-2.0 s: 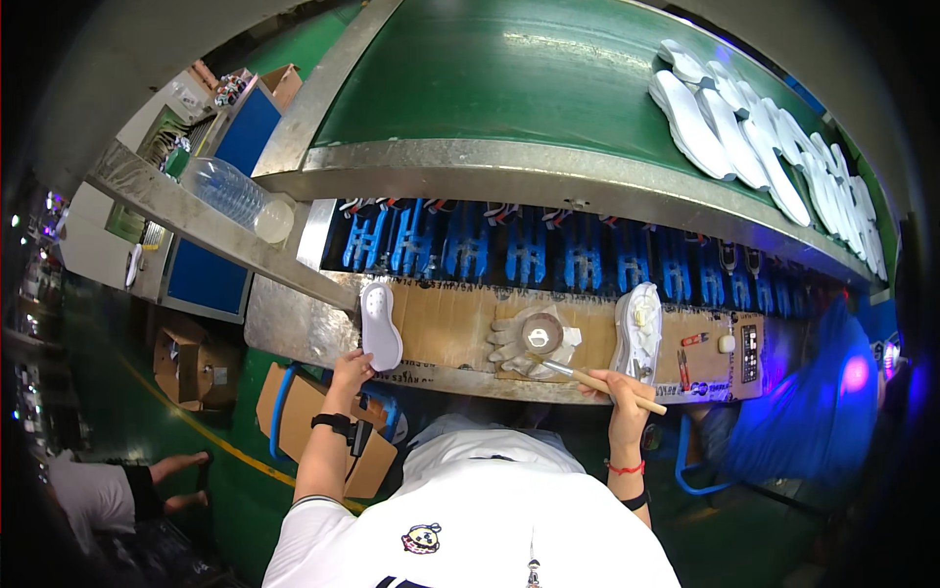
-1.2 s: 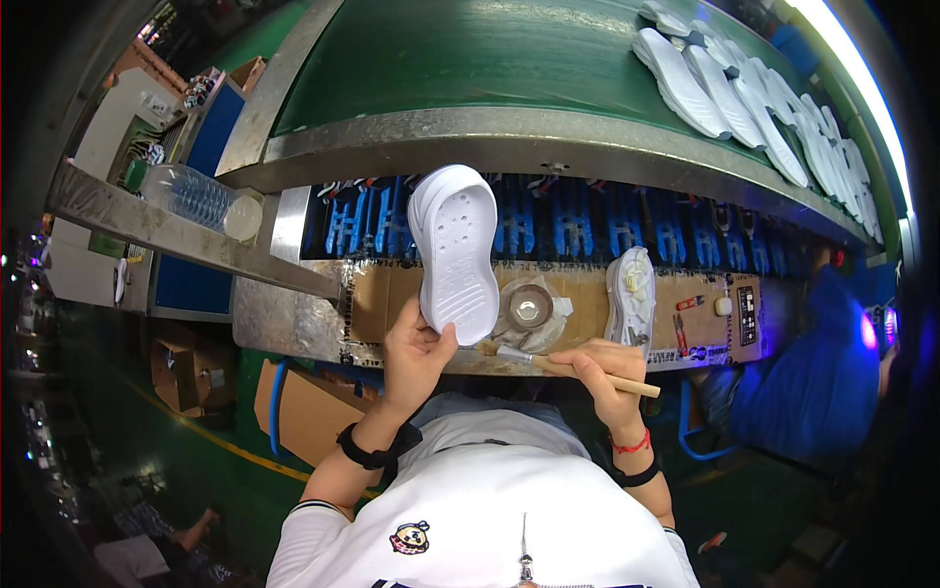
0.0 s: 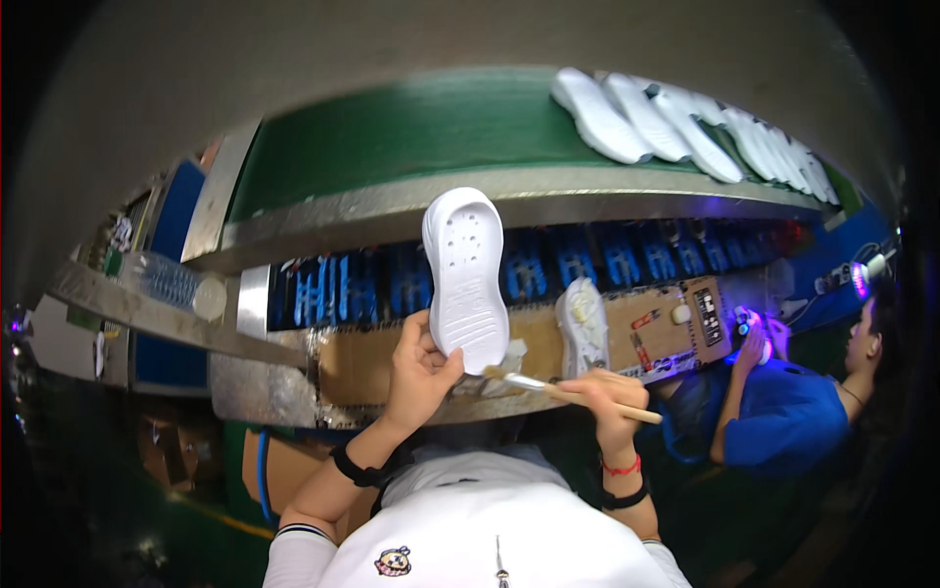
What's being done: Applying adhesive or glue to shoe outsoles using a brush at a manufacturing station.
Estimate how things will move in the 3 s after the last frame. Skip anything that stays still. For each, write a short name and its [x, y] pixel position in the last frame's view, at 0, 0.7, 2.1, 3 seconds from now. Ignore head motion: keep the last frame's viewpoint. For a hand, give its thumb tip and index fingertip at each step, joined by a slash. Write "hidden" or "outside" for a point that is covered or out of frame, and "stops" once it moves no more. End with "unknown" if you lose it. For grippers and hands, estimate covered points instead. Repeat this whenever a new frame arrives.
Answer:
wooden-handled glue brush: [573, 395] [611, 370] [542, 349] [551, 360]
white shoe outsole: [466, 281] [659, 120] stops
left hand: [461, 347]/[445, 310] [480, 295]/[480, 307] [451, 363]/[439, 321] [518, 415]/[495, 354]
right hand: [592, 387]/[571, 385] [621, 360]/[594, 351] [543, 349]/[527, 343] [546, 355]/[529, 348]

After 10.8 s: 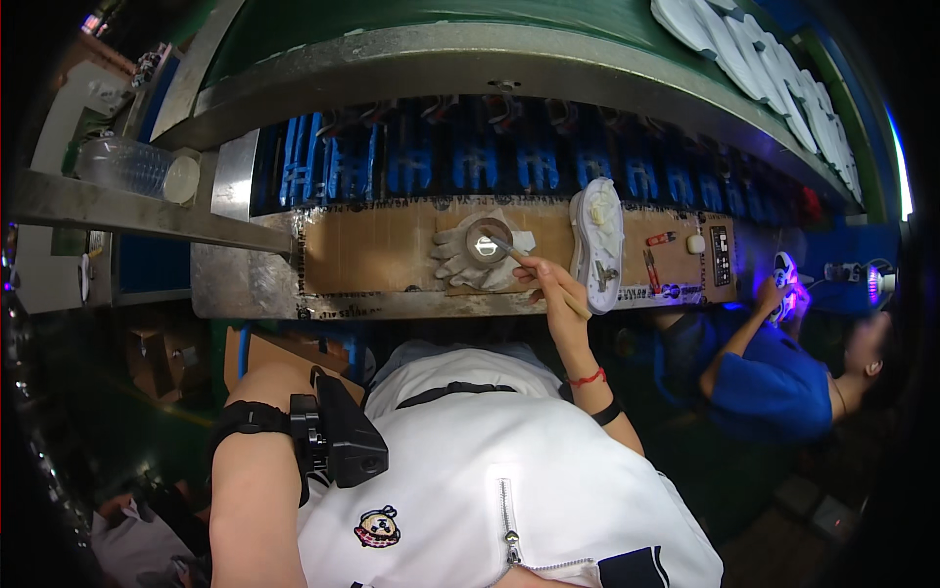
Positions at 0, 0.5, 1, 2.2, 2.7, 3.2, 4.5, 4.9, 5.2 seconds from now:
wooden-handled glue brush: hidden [538, 275] [545, 273] [526, 262] [504, 268] [534, 281] [518, 262] [527, 263] [530, 302]
white shoe outsole: hidden hidden hidden [212, 263] [218, 257] [296, 309] [375, 226] [379, 195] [387, 177]
white shoe outsole: hidden hidden hidden [235, 261] [247, 253] [328, 291] [413, 236] hidden hidden

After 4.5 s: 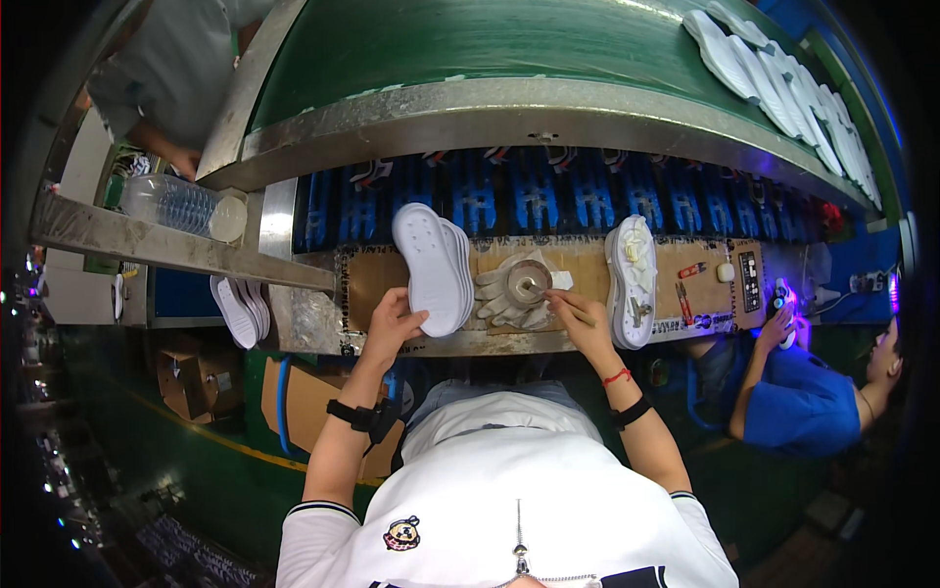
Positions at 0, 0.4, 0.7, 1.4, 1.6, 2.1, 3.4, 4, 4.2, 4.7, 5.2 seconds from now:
wooden-handled glue brush: [561, 301] [570, 303] [575, 342] [577, 338] [585, 333] [717, 336] [574, 352] [556, 358] [562, 351] [583, 349] [684, 323]
white shoe outsole: [427, 269] [436, 243] [446, 230] [453, 231] [457, 228] [642, 146] [686, 24] stops
white shoe outsole: [452, 273] hidden hidden hidden hidden [455, 245] [420, 256] [436, 242] [439, 240] [473, 222] [638, 20]
white shoe outsole: [461, 278] hidden hidden hidden hidden hidden [422, 289] stops
left hand: [425, 314]/[418, 297] [452, 303]/[445, 273] [461, 298]/[451, 266] [464, 301]/[454, 269] [468, 299]/[458, 267] [630, 206]/[608, 168] [431, 313]/[424, 292] [448, 317]/[440, 288] [450, 317]/[443, 288] [473, 298]/[463, 264] [637, 46]/[630, 49]
right hand: [557, 302]/[551, 296] [586, 308]/[574, 300] [581, 340]/[565, 331] [583, 334]/[565, 330] [592, 327]/[574, 323] [738, 353]/[718, 329] [585, 343]/[562, 338] [554, 349]/[535, 346] [565, 343]/[545, 340] [597, 342]/[577, 337] [714, 336]/[691, 314]

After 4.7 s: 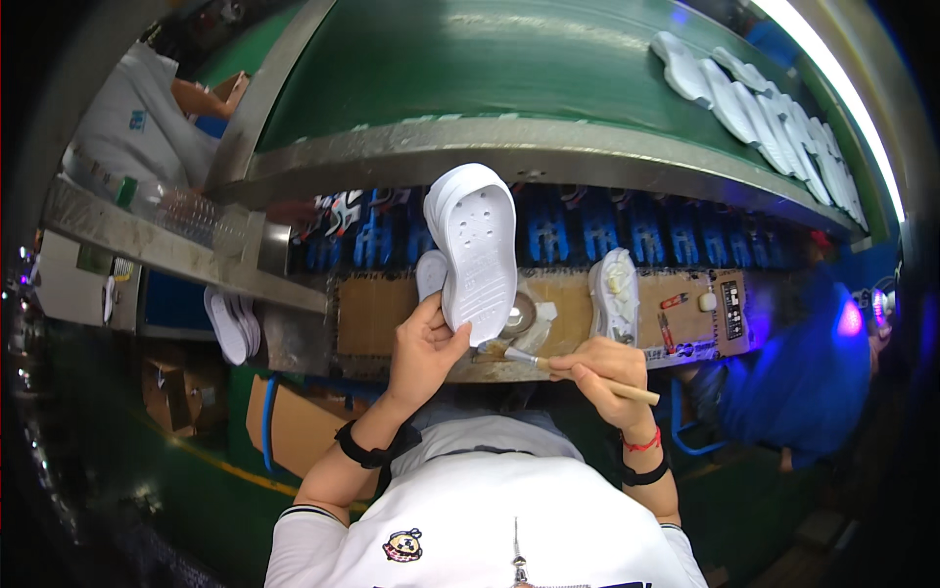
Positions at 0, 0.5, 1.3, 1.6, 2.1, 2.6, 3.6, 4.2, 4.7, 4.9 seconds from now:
wooden-handled glue brush: [573, 372] [667, 348] [547, 362] [538, 354] [543, 353] [545, 349] [524, 351] [532, 347] [528, 342] [543, 338]
white shoe outsole: [473, 254] [633, 66] stops
white shoe outsole: [226, 325] [226, 325] [223, 326] [239, 338] [322, 358] [350, 313] stops
stack of white shoe outsoles: [244, 325] [244, 325] [237, 320] [250, 332] [333, 347] [351, 310] stops
brown cardboard sheet: [282, 436] [282, 436] [282, 436] [282, 436] [282, 436] [282, 436] [294, 430] [295, 426] [293, 426] [299, 420]
left hand: [470, 325]/[462, 293] [629, 93]/[622, 94] [241, 349]/[248, 355] [268, 364]/[270, 358] [354, 396]/[354, 383] [360, 388]/[366, 390] [373, 451]/[376, 447] [375, 442]/[378, 438] [384, 428]/[385, 424] [387, 417]/[397, 417]
right hand: [585, 366]/[568, 361] [695, 358]/[674, 339] [556, 348]/[538, 346] [542, 344]/[524, 343] [556, 345]/[536, 345] [553, 337]/[536, 339] [520, 337]/[509, 344] [536, 337]/[524, 340] [535, 331]/[524, 336] [546, 329]/[534, 332]

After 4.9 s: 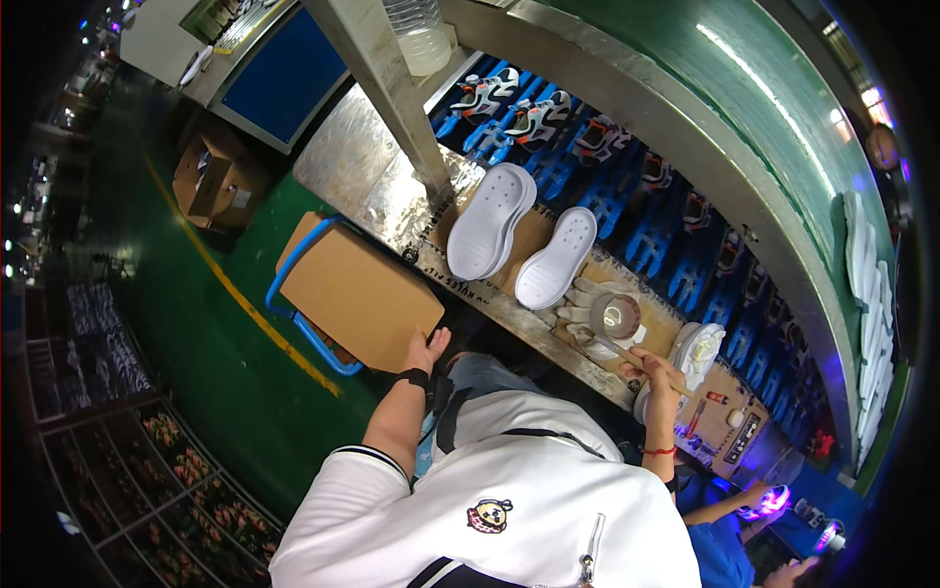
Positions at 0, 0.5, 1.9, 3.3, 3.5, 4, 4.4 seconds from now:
wooden-handled glue brush: [639, 363] [651, 367] [679, 395] [704, 423] [750, 475] [719, 443] [682, 402]
white shoe outsole: [486, 222] [470, 222] [634, 215] [705, 248] [802, 285] [855, 253] [855, 253]
stack of white shoe outsoles: [498, 225] [498, 225] [498, 225] [498, 225] [498, 225] [498, 225] [472, 215]
left hand: [418, 329]/[425, 332] [436, 244]/[425, 242] [597, 294]/[599, 250] [669, 317]/[674, 265] [788, 336]/[789, 281] [615, 282]/[607, 233] [469, 263]/[426, 206]
right hand: [650, 359]/[633, 352] [666, 364]/[650, 355] [695, 393]/[678, 377] [716, 426]/[711, 410] [755, 496]/[755, 468] [733, 462]/[726, 435] [701, 408]/[683, 387]

